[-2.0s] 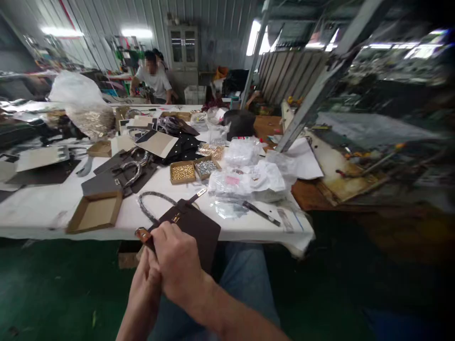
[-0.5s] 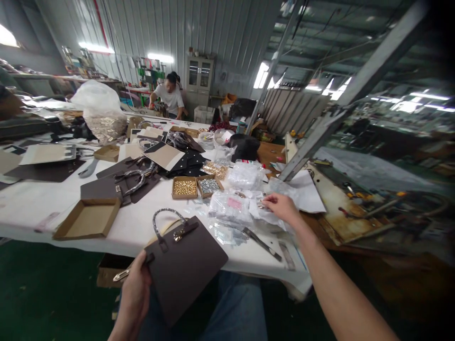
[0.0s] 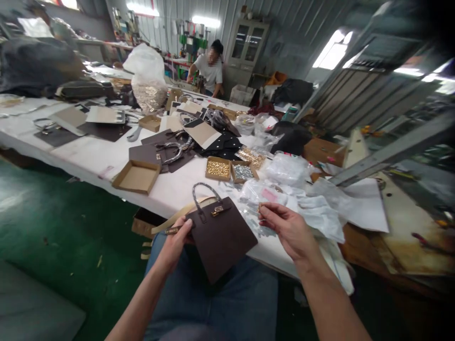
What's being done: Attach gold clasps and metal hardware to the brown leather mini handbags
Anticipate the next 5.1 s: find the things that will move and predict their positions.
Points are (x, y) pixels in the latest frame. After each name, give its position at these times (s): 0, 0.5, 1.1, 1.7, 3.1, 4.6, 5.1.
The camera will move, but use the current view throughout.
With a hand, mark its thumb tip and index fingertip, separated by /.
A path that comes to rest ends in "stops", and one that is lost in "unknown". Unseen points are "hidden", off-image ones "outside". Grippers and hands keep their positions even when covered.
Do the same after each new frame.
brown leather handbag panel with handle: (220, 237) (202, 244) (199, 242) (200, 245) (211, 245) (208, 247) (198, 253)
small gold clasp: (261, 207) (192, 226) (190, 221) (190, 224) (187, 228) hidden hidden
small gold clasp: hidden hidden hidden hidden hidden (261, 209) (207, 242)
left hand: (191, 220)/(197, 219) (181, 225)/(193, 224) (180, 225)/(192, 222) (183, 228)/(193, 227) (191, 226)/(186, 222) (183, 232)/(185, 228) (183, 231)/(184, 228)
right hand: (262, 210)/(261, 206) (193, 224)/(196, 221) (193, 222)/(192, 218) (193, 227)/(190, 227) (292, 204)/(286, 199) (264, 213)/(265, 210) (214, 240)/(211, 244)

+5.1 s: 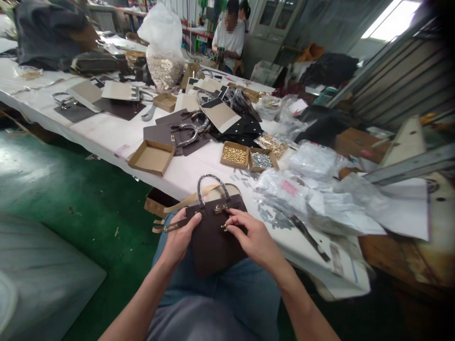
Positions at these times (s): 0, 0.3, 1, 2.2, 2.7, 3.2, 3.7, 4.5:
brown leather handbag panel with handle: (215, 237) (221, 236) (219, 233) (228, 235) (229, 243) (222, 247) (226, 249) (200, 230)
small gold clasp: hidden (197, 212) (200, 213) hidden (209, 215) (203, 218) (198, 218) (187, 220)
small gold clasp: (224, 227) (239, 202) (239, 203) (240, 205) (257, 216) (248, 221) (249, 216) (230, 195)
left hand: (200, 214)/(201, 212) (198, 215)/(199, 213) (204, 215)/(204, 214) (219, 230)/(220, 218) (212, 218)/(212, 215) (207, 220)/(207, 219) unknown
right hand: (231, 226)/(228, 229) (241, 202)/(240, 203) (242, 205)/(238, 204) (242, 208)/(239, 210) (258, 219)/(255, 206) (248, 227)/(249, 221) (250, 222)/(248, 218) (161, 290)/(194, 224)

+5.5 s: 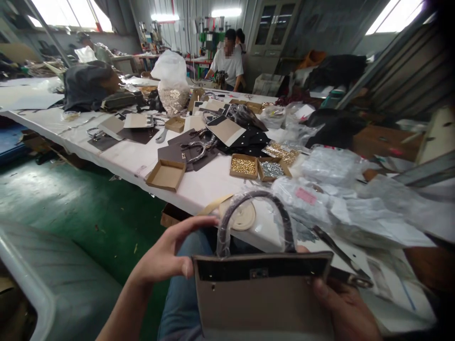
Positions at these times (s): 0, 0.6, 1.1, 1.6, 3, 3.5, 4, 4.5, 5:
brown leather handbag panel with handle: (263, 298) (250, 228) (249, 229) (247, 229) hidden hidden (247, 231) stops
small silver backing plate: hidden hidden hidden hidden hidden hidden hidden (298, 216) (247, 209)
left hand: (197, 273)/(209, 218) (227, 209)/(221, 217) (227, 205)/(225, 212) (226, 204)/(221, 207) unknown
right hand: (309, 272)/(294, 257) (264, 201)/(261, 200) (263, 206)/(261, 205) (269, 206)/(271, 209) (312, 237)/(318, 241) (319, 226)/(320, 227) (329, 229)/(321, 229) (299, 215)/(295, 211) (247, 209)/(252, 206)

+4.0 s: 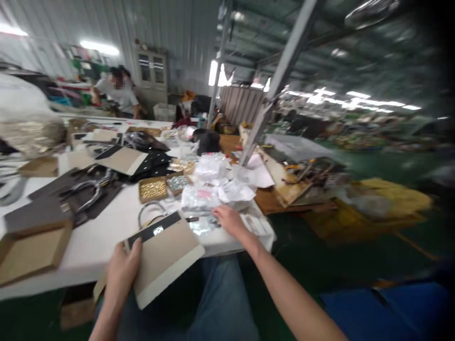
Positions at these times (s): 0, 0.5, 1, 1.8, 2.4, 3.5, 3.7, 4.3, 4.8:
brown leather handbag panel with handle: (164, 256) (163, 252) (157, 257) (154, 262) (153, 259) (152, 256) (152, 256) (152, 259) (156, 261)
small silver backing plate: hidden (191, 217) (148, 237) hidden hidden hidden hidden hidden (129, 245)
left hand: (139, 236)/(133, 241) (132, 241)/(130, 243) (133, 243)/(135, 248) (130, 247)/(130, 254) (129, 246)/(128, 256) (130, 246)/(125, 258) (131, 246)/(122, 260) (131, 248)/(121, 262) (134, 250)/(130, 260)
right hand: (214, 214)/(212, 216) (189, 217)/(189, 214) (145, 238)/(155, 230) (130, 252)/(122, 253) (130, 250)/(121, 248) (131, 249)/(124, 247) (131, 249)/(124, 248) (129, 249)/(124, 249) (127, 243)/(131, 233)

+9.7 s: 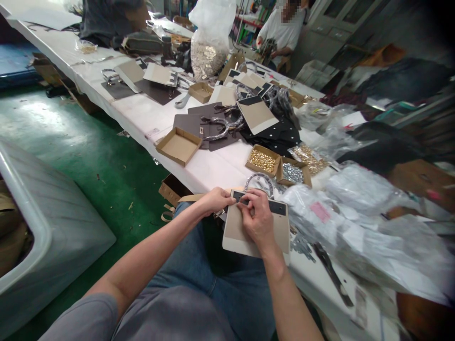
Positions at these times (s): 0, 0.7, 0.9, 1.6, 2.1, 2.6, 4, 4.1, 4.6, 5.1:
brown leather handbag panel with handle: (255, 225) (254, 227) (255, 227) (258, 229) (261, 231) (260, 231) (261, 230) (263, 230) (257, 228) (255, 227)
long flat dark metal tool: (332, 273) (332, 273) (332, 273) (332, 273) (332, 273) (332, 273) (327, 257) (333, 255) (295, 209) (263, 201)
left hand: (238, 202)/(227, 206) (238, 201)/(227, 205) (239, 202)/(227, 206) (242, 205)/(234, 208) (244, 206)/(236, 209) stops
right hand: (243, 203)/(243, 199) (241, 205)/(240, 199) (242, 203)/(241, 199) (242, 208)/(240, 199) (248, 209)/(239, 207) (253, 209)/(242, 206) (322, 257)/(326, 257) (327, 258)/(332, 260) (304, 190)/(297, 209) (268, 181)/(262, 203)

